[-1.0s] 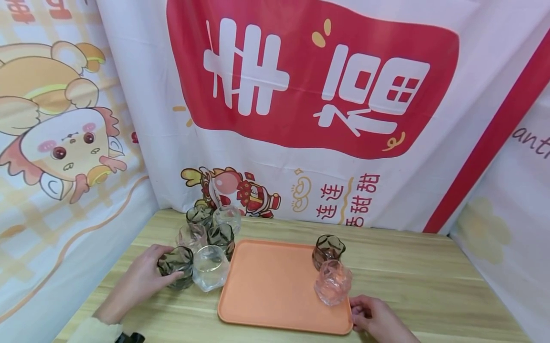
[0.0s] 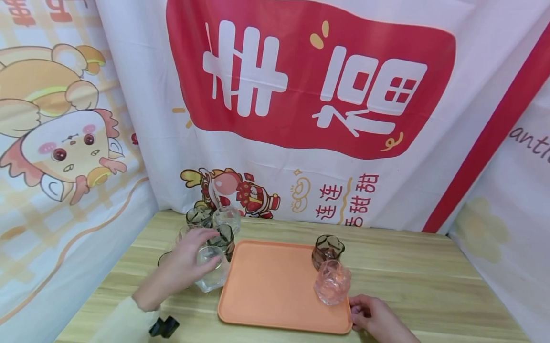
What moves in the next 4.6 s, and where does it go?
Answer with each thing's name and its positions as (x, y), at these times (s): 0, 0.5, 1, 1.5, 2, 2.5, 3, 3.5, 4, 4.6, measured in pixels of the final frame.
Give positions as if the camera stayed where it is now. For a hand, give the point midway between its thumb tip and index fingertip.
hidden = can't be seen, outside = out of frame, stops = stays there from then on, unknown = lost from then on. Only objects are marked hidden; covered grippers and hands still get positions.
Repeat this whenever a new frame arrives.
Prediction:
smoky green glass tumbler: (327, 252) (327, 252) (327, 252) (327, 252) (329, 251) (330, 250) (325, 250) (320, 252) (306, 253) (273, 265)
left hand: (217, 245) (261, 243) (292, 245) (314, 247) (325, 245) (327, 246) (321, 242) (320, 243) (306, 247) (274, 258)

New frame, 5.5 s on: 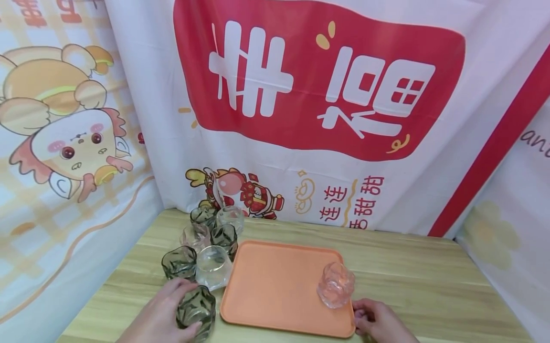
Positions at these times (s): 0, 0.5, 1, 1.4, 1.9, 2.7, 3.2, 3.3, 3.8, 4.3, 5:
clear faceted glass tumbler: (336, 286) (336, 286) (336, 286) (336, 286) (336, 286) (336, 286) (336, 284) (336, 285) (337, 285) (328, 282) (284, 276)
left hand: (199, 303) (198, 297) (201, 296) (203, 297) (220, 285) (312, 278) (334, 275) (336, 277) (340, 278) (331, 276) (287, 271)

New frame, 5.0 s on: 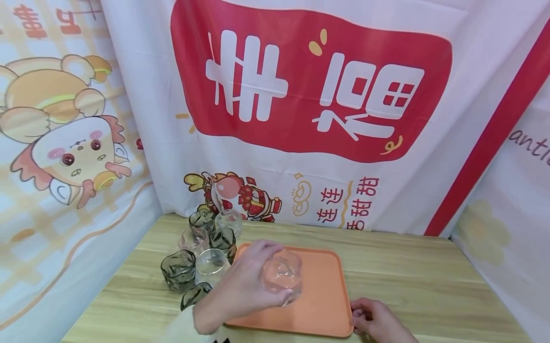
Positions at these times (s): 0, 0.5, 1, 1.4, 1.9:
clear faceted glass tumbler: (282, 276) (205, 275) (134, 308) (151, 312) (162, 307)
left hand: (284, 270) (208, 266) (139, 296) (152, 303) (165, 300)

